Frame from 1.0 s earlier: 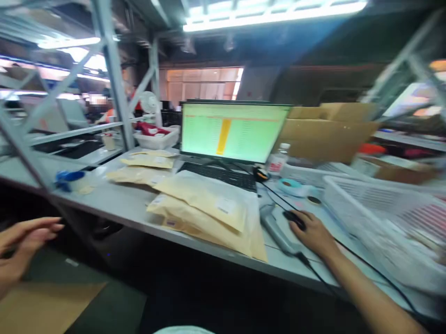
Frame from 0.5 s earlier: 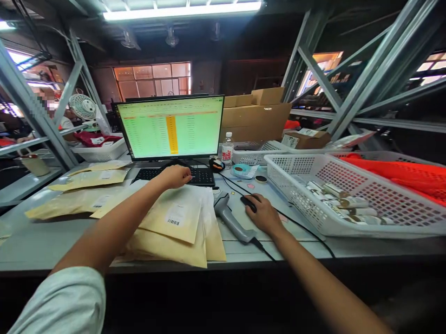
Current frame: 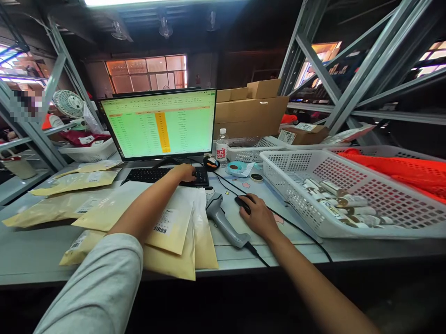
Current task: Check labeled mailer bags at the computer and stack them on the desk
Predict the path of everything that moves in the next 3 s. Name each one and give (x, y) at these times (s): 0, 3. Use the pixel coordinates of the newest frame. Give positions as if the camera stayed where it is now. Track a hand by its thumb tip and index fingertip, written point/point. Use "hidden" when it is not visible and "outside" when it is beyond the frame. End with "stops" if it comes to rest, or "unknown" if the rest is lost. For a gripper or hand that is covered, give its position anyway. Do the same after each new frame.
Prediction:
left hand: (196, 180)/(194, 174) (78, 208)/(78, 200)

